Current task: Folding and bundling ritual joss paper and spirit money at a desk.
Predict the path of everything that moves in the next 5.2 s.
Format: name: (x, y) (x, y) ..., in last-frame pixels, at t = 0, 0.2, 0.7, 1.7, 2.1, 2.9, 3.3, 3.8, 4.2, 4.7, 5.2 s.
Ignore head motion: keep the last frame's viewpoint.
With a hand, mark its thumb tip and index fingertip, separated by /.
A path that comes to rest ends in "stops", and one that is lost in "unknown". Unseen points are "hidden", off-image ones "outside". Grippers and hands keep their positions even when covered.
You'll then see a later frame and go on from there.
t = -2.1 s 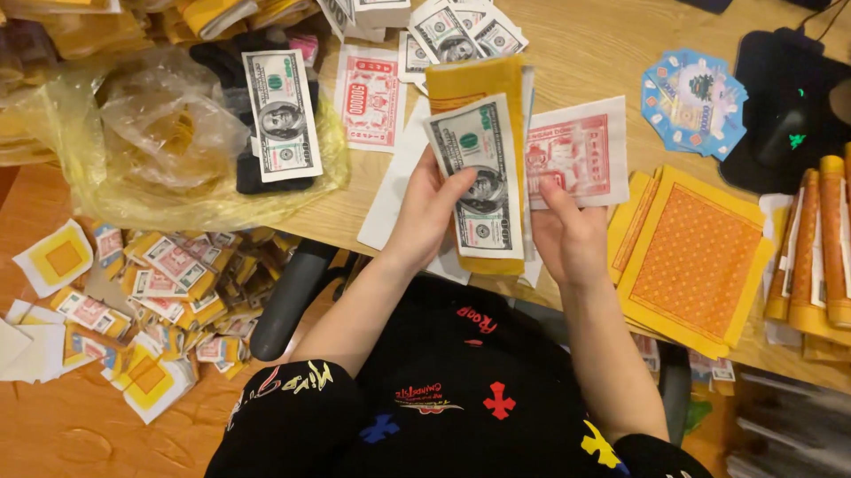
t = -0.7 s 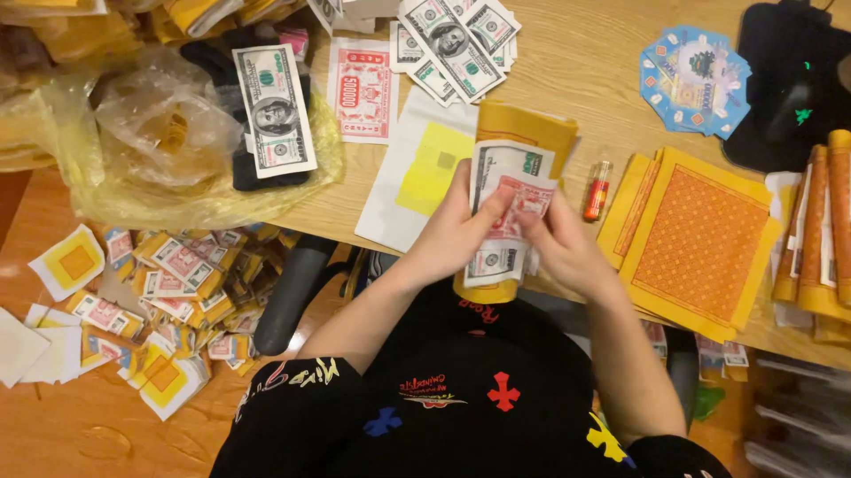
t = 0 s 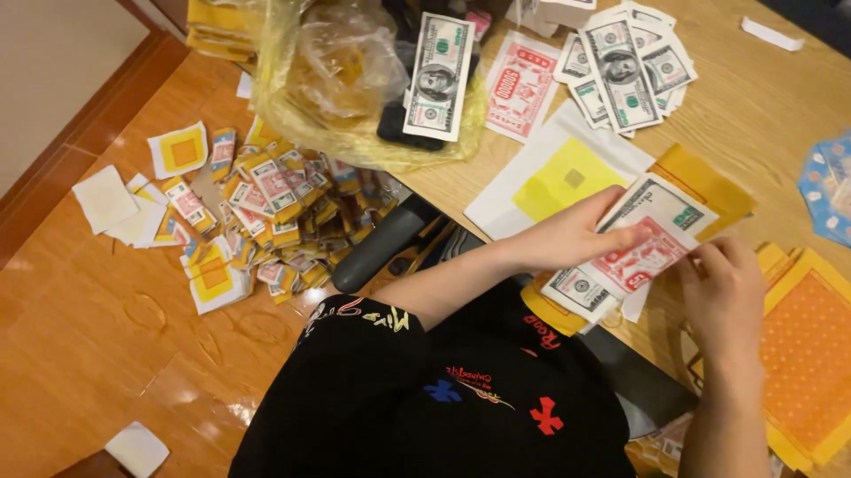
yellow joss paper bundle with dollar note: (633, 242) (635, 238) (636, 251) (641, 273) (641, 269) (745, 223) (724, 235) (807, 291) (770, 253) (741, 258) (695, 235)
red and white spirit note: (641, 255) (641, 250) (646, 264) (658, 283) (669, 280) (786, 308) (803, 311) (827, 315) (779, 288) (777, 282) (746, 259)
rubber band: hidden hidden hidden hidden (735, 290) hidden hidden (720, 246) hidden hidden hidden
left hand: (645, 231)/(649, 203) (643, 224)/(647, 203) (649, 236)/(658, 213) (656, 256)/(670, 240) (672, 250)/(677, 236) (807, 301)/(783, 282) (796, 301)/(772, 318) (741, 222)/(730, 226) (802, 259)/(794, 231) (775, 267)/(749, 207) (754, 226)/(743, 191)
right hand: (686, 255)/(685, 254) (696, 247)/(700, 246) (701, 257)/(703, 259) (699, 280)/(699, 273) (746, 296)/(754, 255) (780, 276)/(788, 283) (768, 279)/(792, 284) (827, 317)/outside (791, 276)/(828, 269) (789, 251)/(801, 254) (728, 258)/(741, 248)

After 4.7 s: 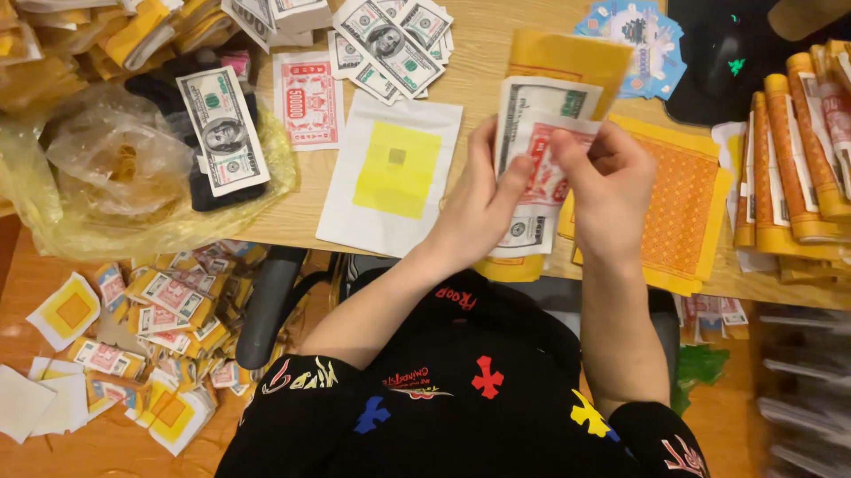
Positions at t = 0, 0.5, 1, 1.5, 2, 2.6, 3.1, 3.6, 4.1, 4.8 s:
yellow joss paper bundle with dollar note: (548, 153) (508, 153) (460, 109) (52, 388) (137, 354) (176, 296) stops
red and white spirit note: (552, 165) (524, 159) (436, 133) (18, 387) (111, 357) hidden hidden hidden hidden hidden
white joss paper with yellow square: (394, 173) (394, 173) (394, 173) (394, 173) (394, 173) (394, 173) (394, 173) (417, 176) (373, 189) (435, 195)
orange patterned joss paper sheets: (672, 206) (672, 206) (672, 206) (672, 206) (672, 206) (672, 206) (653, 199) (705, 199) (466, 160) (456, 173)
left hand: (524, 159)/(502, 115) (500, 131)/(489, 105) (372, 133)/(388, 111) outside/(34, 388) (88, 372)/(90, 375) (353, 169)/(351, 162) (389, 187)/(340, 132) (390, 181)/(348, 123) (380, 159)/(390, 157) (407, 172)/(418, 139)
right hand: (550, 135)/(561, 131) (517, 164)/(522, 150) (418, 226)/(427, 203) (352, 339)/(339, 338) (382, 317)/(371, 318) (630, 224)/(617, 223) (669, 206)/(724, 194) (750, 218)/(778, 193) (504, 147)/(517, 130) (489, 158)/(501, 123)

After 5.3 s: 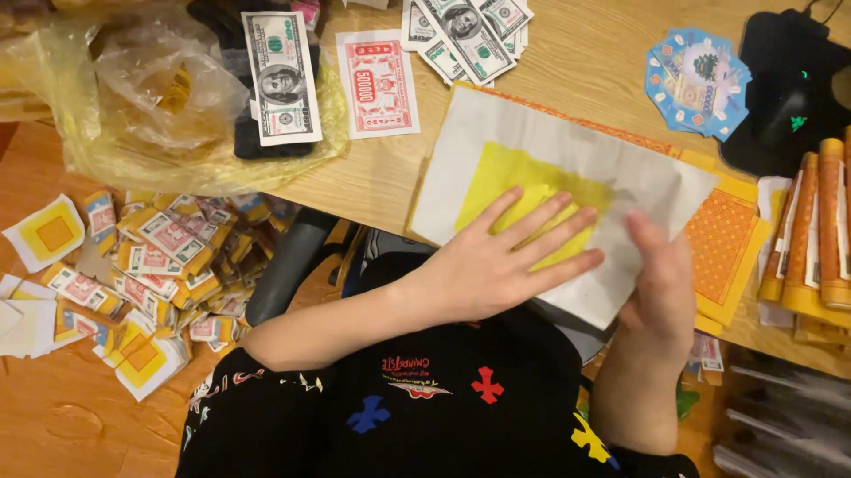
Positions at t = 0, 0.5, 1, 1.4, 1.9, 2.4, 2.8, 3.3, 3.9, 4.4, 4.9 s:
white joss paper with yellow square: (552, 206) (579, 210) (662, 342) (640, 248) (718, 162) (717, 157) (707, 164) (720, 166) (711, 168) (743, 179) (715, 158)
orange patterned joss paper sheets: (572, 117) (626, 131) (605, 282) (575, 215) (649, 173) (649, 186) (644, 187) (653, 194) (643, 196) (682, 191) (631, 177)
bunch of mixed spirit banknotes: hidden hidden hidden hidden hidden hidden hidden hidden hidden (475, 16) (606, 136)
left hand: (542, 267)/(599, 253) (497, 193)/(512, 182) (461, 245)/(510, 227) (529, 227)/(546, 202) (398, 72)/(400, 57) outside outside outside outside (473, 11)/outside (588, 157)/(570, 183)
right hand: (653, 219)/(626, 180) (649, 243)/(664, 190) (683, 282)/(648, 277) (681, 240)/(635, 159) (646, 192)/(658, 161) (650, 196)/(659, 166) (649, 195)/(658, 164) (657, 201)/(667, 172) (653, 201)/(660, 175) (693, 197)/(704, 167) (652, 178)/(671, 145)

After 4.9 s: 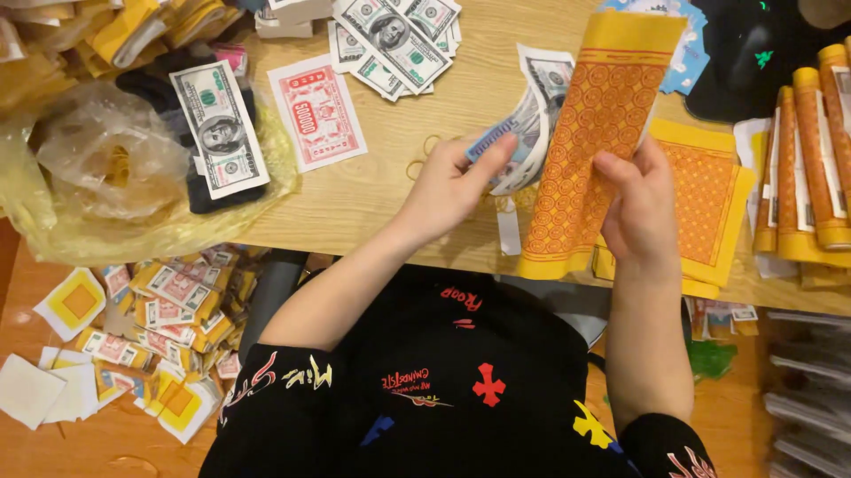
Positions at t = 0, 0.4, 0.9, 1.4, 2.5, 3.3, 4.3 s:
white joss paper with yellow square: (658, 119) (629, 107) (605, 95) (565, 92) (471, 95) (460, 96) (282, 60)
orange patterned joss paper sheets: (598, 146) (569, 159) (552, 155) (514, 154) (444, 142) (434, 144) (264, 97)
bunch of mixed spirit banknotes: (525, 126) (496, 145) (466, 126) (458, 115) hidden hidden hidden
blue spirit banknote: hidden hidden hidden hidden (643, 33) hidden (345, 118)
left hand: (512, 150)/(501, 180) (523, 148)/(523, 144) (500, 144)/(504, 122) (486, 96)/(505, 121) (438, 139)/(440, 123) (424, 135)/(424, 119) (252, 99)/(250, 79)
right hand: (594, 153)/(610, 115) (562, 179)/(577, 143) (543, 170)/(563, 124) (531, 151)/(545, 106) (655, 19)/(650, 22) unknown

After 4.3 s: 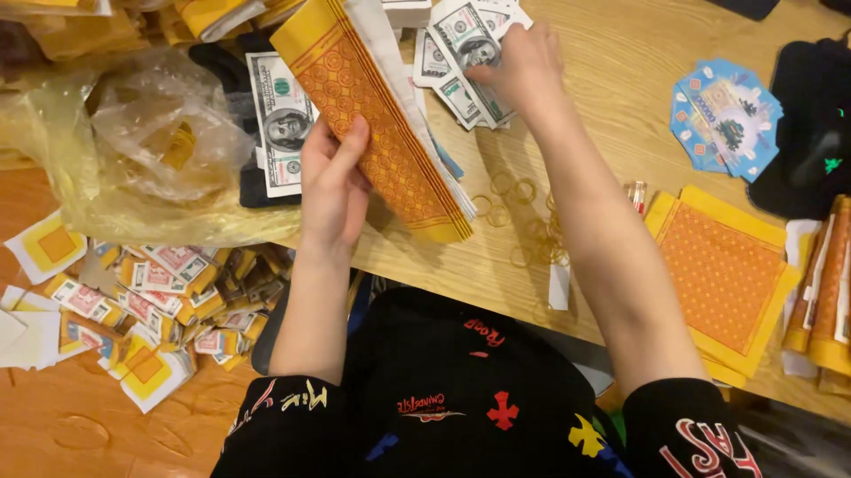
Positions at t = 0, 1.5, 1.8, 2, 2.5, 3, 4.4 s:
red and white spirit note: hidden (395, 108) (460, 157) (470, 169) (531, 150) (498, 183) (498, 183)
white joss paper with yellow square: (399, 86) (342, 214) (386, 217) hidden hidden hidden (444, 168)
orange patterned joss paper sheets: (370, 119) (245, 167) (319, 174) (376, 172) (416, 177) (410, 179) (403, 195)
blue spirit banknote: (448, 159) (339, 187) (383, 209) (418, 210) (485, 212) (480, 211) (449, 244)
imitation hundred-dollar bill: (476, 56) (261, 162) (325, 170) (402, 166) (432, 171) (437, 178) (523, 192)
left hand: (361, 122)/(356, 96) (243, 152)/(238, 133) (311, 160)/(312, 133) (377, 154)/(371, 124) (398, 157)/(405, 136) (403, 163)/(406, 140) (389, 174)/(401, 153)
right hand: (465, 74)/(506, 59) (413, 156)/(409, 151) (497, 152)/(479, 126) (491, 156)/(489, 146) (545, 152)/(565, 128) (554, 153)/(564, 133) (508, 180)/(497, 150)

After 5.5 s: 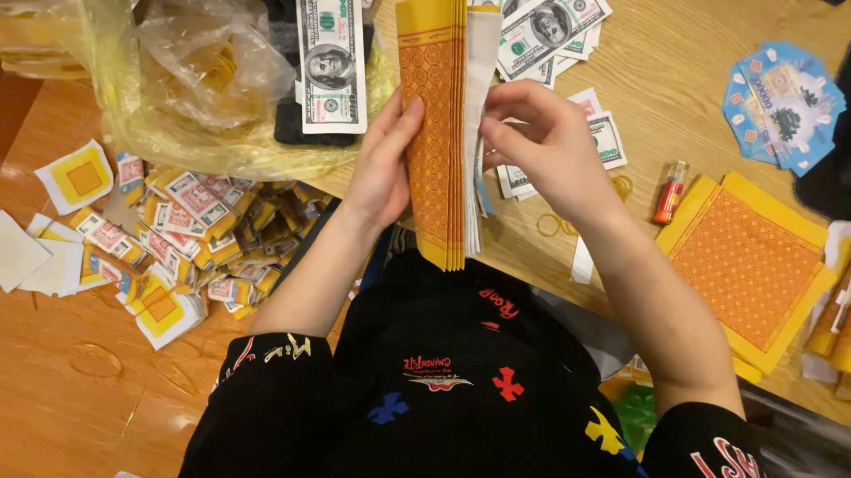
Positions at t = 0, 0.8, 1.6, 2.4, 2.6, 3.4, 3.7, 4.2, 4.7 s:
red and white spirit note: (584, 104) (584, 104) (584, 104) (584, 104) (584, 104) (525, 113) (526, 113) (545, 121) (541, 118)
white joss paper with yellow square: (476, 93) (483, 95) (464, 198) (445, 110) (466, 110) (483, 115) (486, 115) (454, 82) (447, 96)
orange patterned joss paper sheets: (433, 133) (441, 128) (442, 144) (407, 128) (424, 133) (438, 141) (441, 142) (491, 147) (494, 152)
blue spirit banknote: (483, 186) (608, 36) (438, 65) (401, 134) (420, 139) (432, 151) (434, 152) (495, 115) (501, 108)
imitation hundred-dollar bill: (558, 157) (558, 157) (558, 157) (553, 151) (551, 150) (549, 148) (551, 147) (541, 180) (540, 170)
left hand: (420, 107)/(432, 79) (425, 106)/(436, 92) (447, 134)/(475, 79) (399, 94)/(401, 61) (418, 99)/(421, 66) (433, 112)/(431, 77) (435, 115)/(436, 84) (486, 127)/(471, 93) (493, 143)/(485, 112)
right hand: (482, 125)/(486, 108) (565, 94)/(557, 95) (527, 210)/(524, 159) (560, 169)/(546, 132) (562, 175)/(549, 128) (552, 149)/(549, 126) (553, 151)/(560, 131) (544, 181)/(569, 175) (534, 162)/(564, 136)

